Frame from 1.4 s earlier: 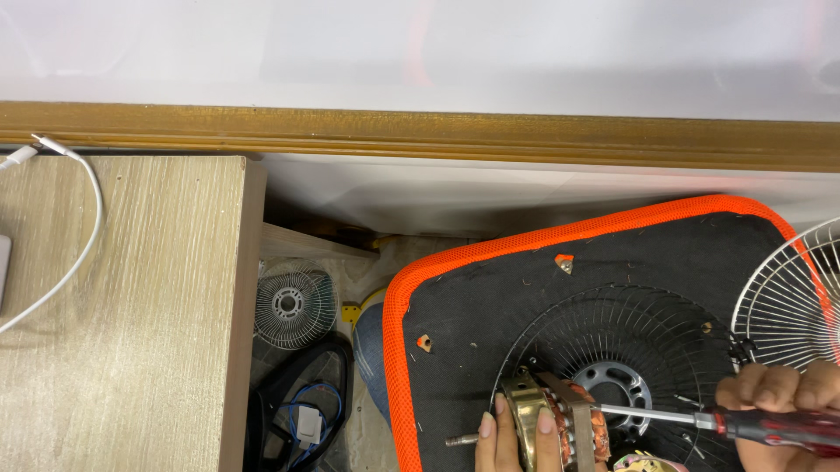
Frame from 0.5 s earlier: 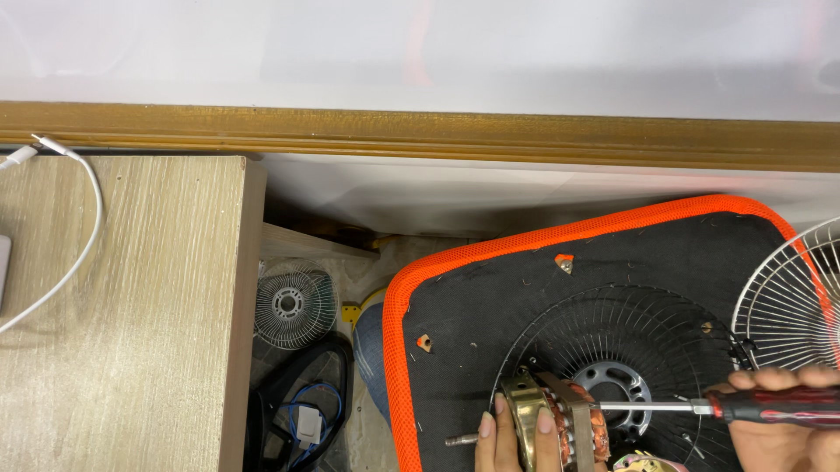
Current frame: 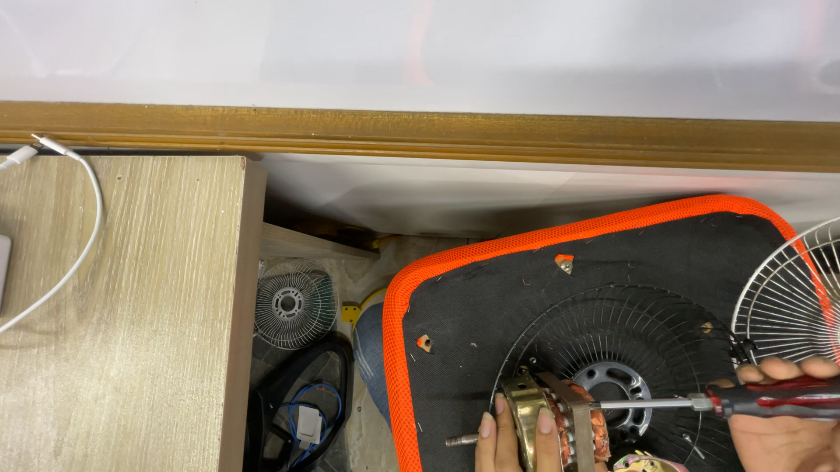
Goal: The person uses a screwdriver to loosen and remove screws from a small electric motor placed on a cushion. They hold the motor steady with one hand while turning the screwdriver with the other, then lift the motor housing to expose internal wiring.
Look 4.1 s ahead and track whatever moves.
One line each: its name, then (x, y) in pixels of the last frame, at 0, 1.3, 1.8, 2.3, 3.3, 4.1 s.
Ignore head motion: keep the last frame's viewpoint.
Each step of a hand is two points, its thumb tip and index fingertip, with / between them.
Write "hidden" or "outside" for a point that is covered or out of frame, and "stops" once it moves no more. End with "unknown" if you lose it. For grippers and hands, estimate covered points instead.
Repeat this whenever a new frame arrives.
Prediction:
red and black screwdriver: (722, 403) (718, 393) (713, 393) (708, 381) (712, 389) (717, 407)
left hand: (568, 419)/(538, 408) (575, 424)/(540, 410) (572, 428)/(534, 409) (573, 439)/(534, 407) (575, 430)/(537, 408) (576, 441)/(535, 406)
right hand: (839, 424)/(807, 377) (839, 416)/(789, 355) (814, 417)/(789, 364) (832, 412)/(783, 348) (828, 407)/(792, 357) outside/(786, 372)

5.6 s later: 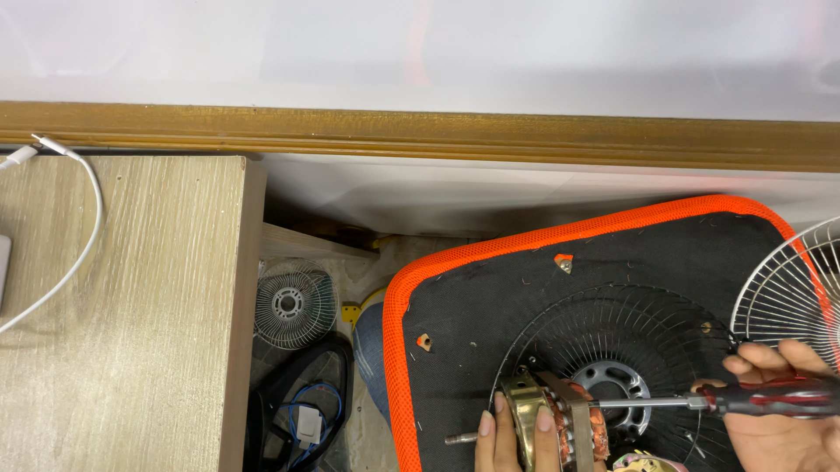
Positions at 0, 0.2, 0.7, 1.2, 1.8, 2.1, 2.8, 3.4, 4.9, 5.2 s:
red and black screwdriver: (718, 400) (722, 414) (724, 413) (718, 408) (718, 405) (725, 420) (725, 419) (726, 414) stops
left hand: (573, 434)/(536, 407) (574, 435)/(537, 407) (577, 431)/(538, 408) (571, 425)/(537, 407) (571, 428)/(536, 407) (572, 421)/(538, 406) (571, 418)/(538, 406) (574, 427)/(539, 408) (575, 428)/(538, 409) (566, 414)/(538, 404)
right hand: (825, 413)/(787, 354) outside/(801, 368) outside/(798, 360) (829, 406)/(792, 371) outside/(801, 367) (835, 441)/(802, 410) outside/(804, 372) (836, 425)/(808, 368) outside/(811, 370) outside/(800, 359)

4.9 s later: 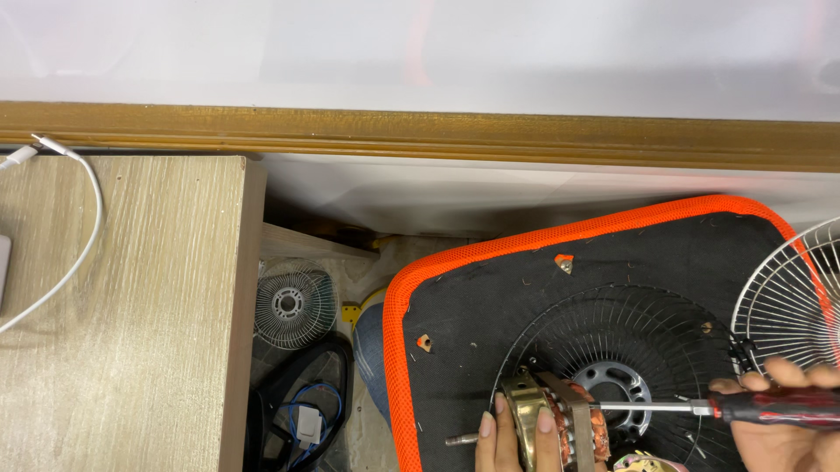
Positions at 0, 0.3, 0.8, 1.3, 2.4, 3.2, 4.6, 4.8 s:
red and black screwdriver: (722, 406) (721, 412) (717, 413) (718, 419) (718, 417) (719, 402) (742, 454) (741, 450)
left hand: (574, 428)/(536, 409) (565, 414)/(537, 404) (570, 422)/(537, 405) (571, 420)/(538, 405) (561, 415)/(537, 408) (567, 420)/(539, 408) (531, 433)/(531, 416) (537, 430)/(527, 421)
right hand: outside/(809, 371) outside/(798, 359) outside/(807, 380) outside/(804, 367) outside/(798, 366) (821, 417)/(802, 380) (832, 441)/(809, 419) (835, 441)/(808, 419)

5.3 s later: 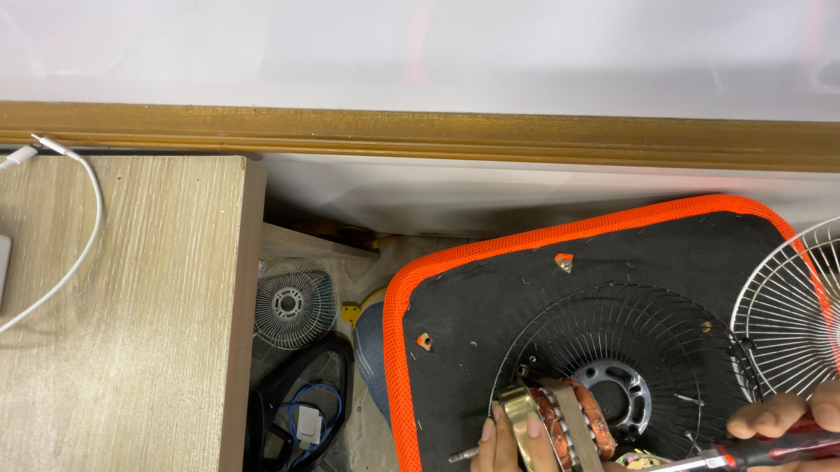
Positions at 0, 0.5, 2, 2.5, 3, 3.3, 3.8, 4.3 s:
red and black screwdriver: (732, 456) (734, 454) (716, 393) (719, 414) (717, 409) (720, 411) (721, 413) (717, 400)
left hand: (565, 444)/(530, 419) (560, 427)/(534, 413) (540, 419)/(521, 406) stops
right hand: (839, 439)/(814, 423) outside/(814, 413) (838, 403)/(793, 377) (835, 449)/(795, 393) outside/(807, 390) (838, 423)/(816, 391) (827, 430)/(811, 392) (836, 415)/(806, 359)

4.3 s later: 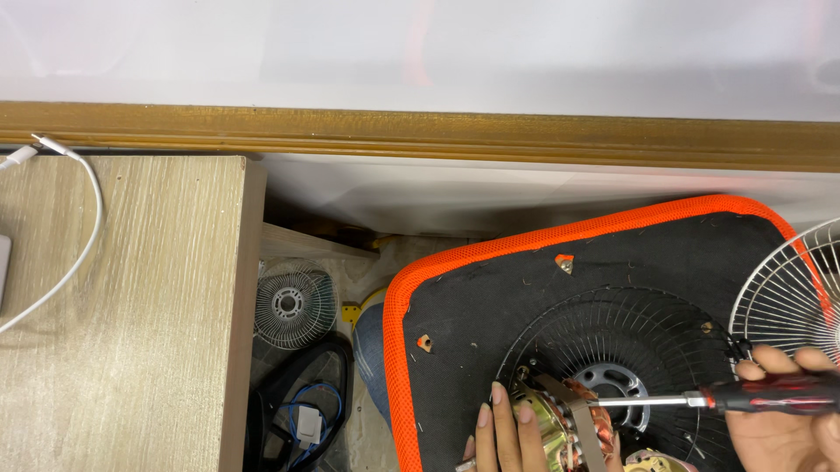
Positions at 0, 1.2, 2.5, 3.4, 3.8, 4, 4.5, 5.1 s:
red and black screwdriver: (715, 399) (721, 424) (717, 415) (718, 405) (717, 401) (714, 411) (715, 407) (713, 396)
right hand: (834, 413)/(804, 358) outside/(803, 366) (835, 441)/(792, 381) (835, 425)/(797, 389) (832, 413)/(801, 370) (838, 425)/(794, 377) (834, 426)/(786, 372) (818, 424)/(803, 350)

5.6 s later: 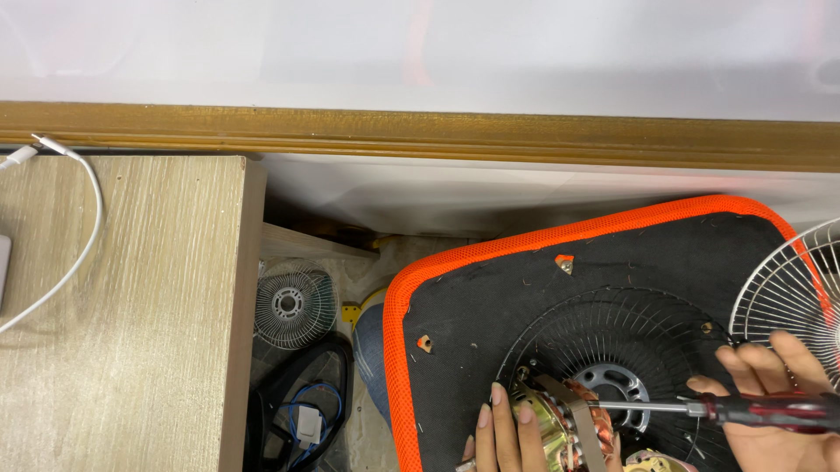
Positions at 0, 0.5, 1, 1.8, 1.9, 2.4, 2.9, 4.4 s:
red and black screwdriver: (717, 409) (716, 403) (713, 400) (717, 401) (719, 414) (719, 401) (716, 398) (711, 386)
right hand: (838, 428)/(777, 349) outside/(791, 351) outside/(795, 375) (834, 417)/(799, 384) (834, 426)/(798, 401) (826, 413)/(800, 381) (830, 413)/(792, 376) outside/(793, 349)

